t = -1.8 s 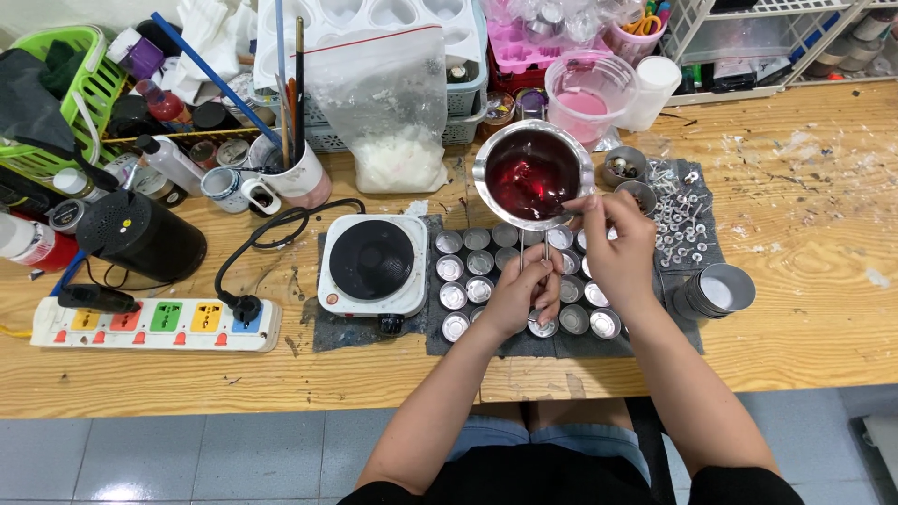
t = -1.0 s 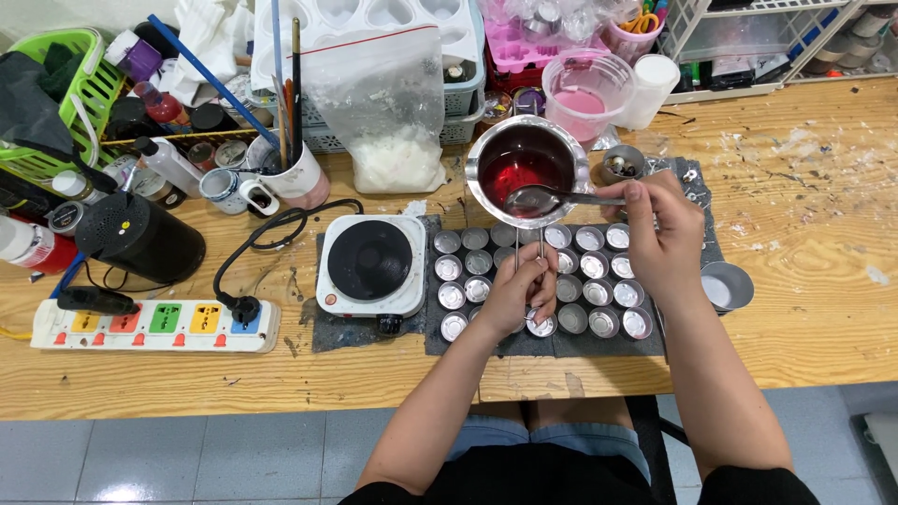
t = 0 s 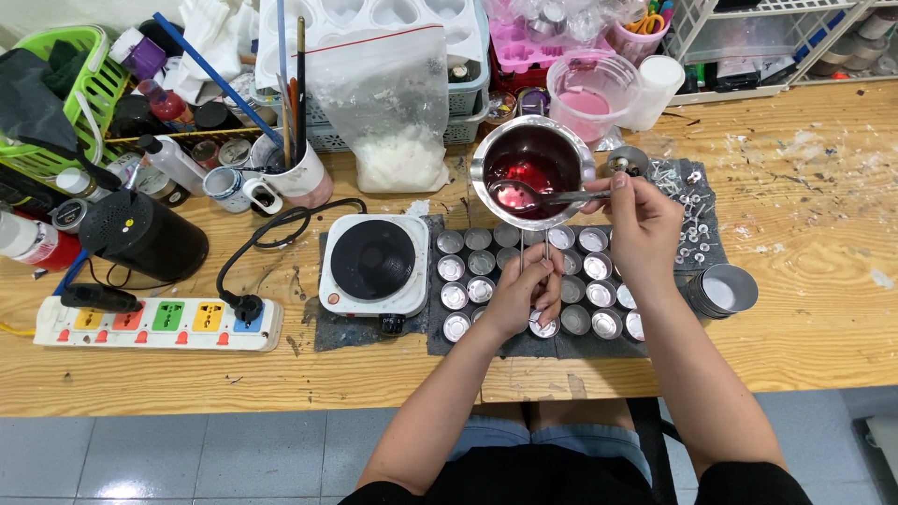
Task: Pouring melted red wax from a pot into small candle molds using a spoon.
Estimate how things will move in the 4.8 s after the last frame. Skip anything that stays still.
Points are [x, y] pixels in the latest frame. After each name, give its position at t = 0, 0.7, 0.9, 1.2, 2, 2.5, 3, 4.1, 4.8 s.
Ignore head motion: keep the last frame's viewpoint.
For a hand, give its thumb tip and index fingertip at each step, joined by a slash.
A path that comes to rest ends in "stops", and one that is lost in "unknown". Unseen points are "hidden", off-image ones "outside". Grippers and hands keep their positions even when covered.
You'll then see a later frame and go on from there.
metal spoon: [561, 196] [581, 202] [580, 200] [580, 206] [577, 209] [578, 211] [578, 213] [582, 213] [582, 199]
right hand: [617, 177]/[590, 187] [637, 188]/[614, 197] [635, 194]/[614, 200] [627, 208]/[609, 212] [618, 228]/[606, 228] [616, 240]/[608, 234] [609, 252]/[603, 241] [617, 250]/[612, 241] [642, 184]/[617, 193]

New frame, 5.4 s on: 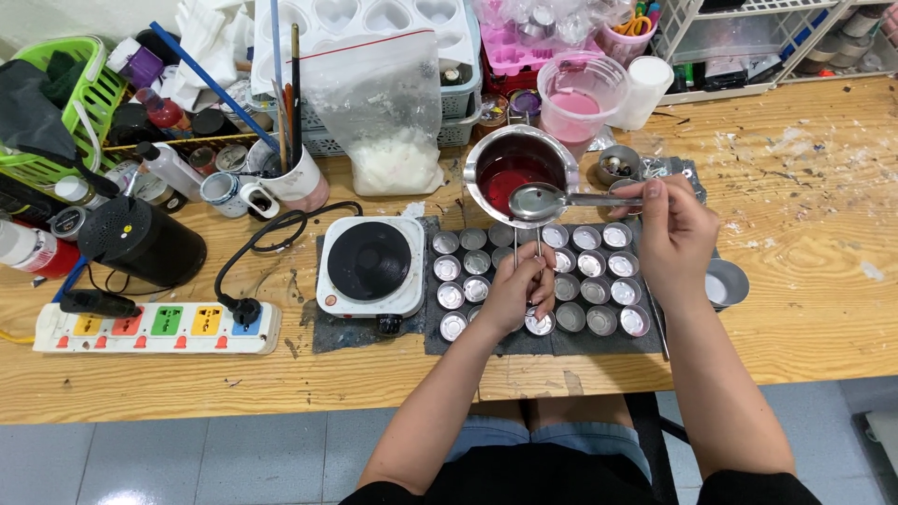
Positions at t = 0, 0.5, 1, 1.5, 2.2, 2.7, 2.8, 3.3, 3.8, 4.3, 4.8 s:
metal spoon: [584, 199] [576, 203] [727, 150] [680, 188] [598, 217] [583, 180] [579, 177] [568, 184] [575, 186] [552, 181] [579, 196]
right hand: [648, 183]/[623, 194] [625, 206]/[608, 206] [755, 198]/[728, 187] [706, 216]/[692, 210] [646, 242]/[627, 238] [598, 212]/[597, 196] [588, 204]/[587, 188] [591, 168]/[577, 172] [633, 161]/[608, 169] [580, 193]/[573, 185] [600, 192]/[592, 192]

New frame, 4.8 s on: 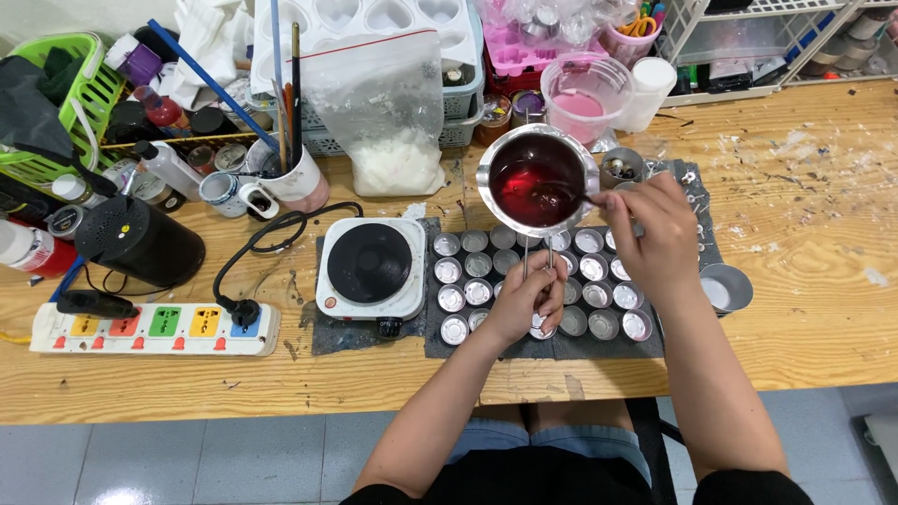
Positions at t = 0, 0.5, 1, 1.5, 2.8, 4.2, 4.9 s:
metal spoon: [584, 198] [573, 202] [586, 177] [566, 202] [583, 209] [580, 173] [584, 191]
right hand: [606, 194]/[597, 194] [631, 175]/[604, 186] [614, 190]/[607, 185] [619, 180]/[595, 188] [639, 207]/[619, 207] [605, 186]/[598, 180] [610, 189]/[600, 189]

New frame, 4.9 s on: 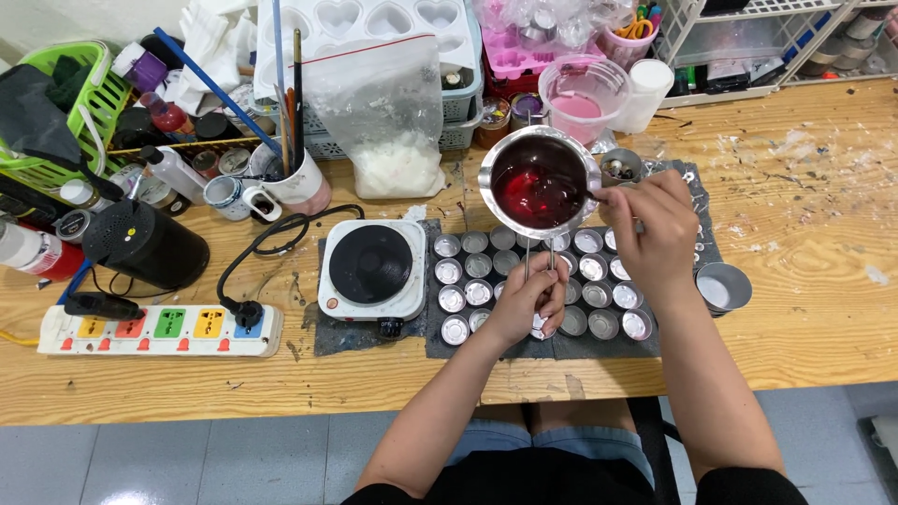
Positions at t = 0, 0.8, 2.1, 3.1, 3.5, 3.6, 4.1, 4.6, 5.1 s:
steel melting pot with wire handle: [539, 182] [540, 182] [517, 65] [525, 65] [545, 67] [552, 69] [536, 65] [526, 113] [455, 238]
metal spoon: [584, 192] [592, 175] [613, 50] [606, 59] [613, 66] [620, 68] [606, 77] [589, 141] [501, 252]
left hand: [553, 272]/[562, 281] [554, 271]/[562, 280] [540, 138]/[542, 158] [541, 145]/[528, 154] [534, 157]/[528, 156] [533, 159]/[528, 156] [555, 145]/[543, 160] [551, 194]/[554, 212] [471, 334]/[482, 351]
right hand: [609, 190]/[600, 190] [653, 166]/[632, 171] outside/[679, 11] [679, 31]/[666, 35] [687, 37]/[670, 40] [691, 38]/[673, 39] [709, 48]/[681, 57] [684, 151]/[665, 137] [574, 267]/[554, 254]

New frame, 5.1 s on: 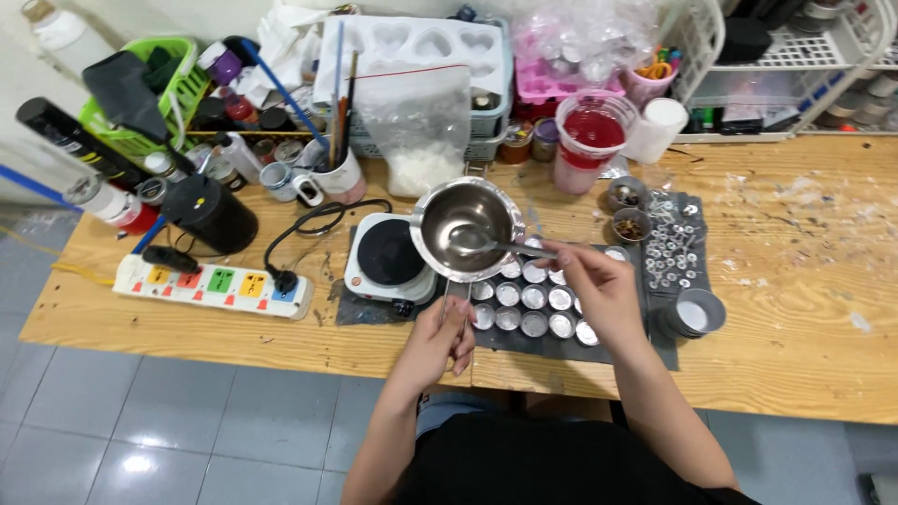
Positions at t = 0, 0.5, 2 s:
steel melting pot with wire handle: [467, 229] [399, 242] [372, 237]
metal spoon: [508, 247] [433, 253] [391, 250]
left hand: [464, 303]/[472, 322] [391, 304]/[408, 323] [201, 336]/[204, 327]
right hand: [561, 255]/[546, 243] [454, 254]/[439, 242] [835, 442]/[824, 401]

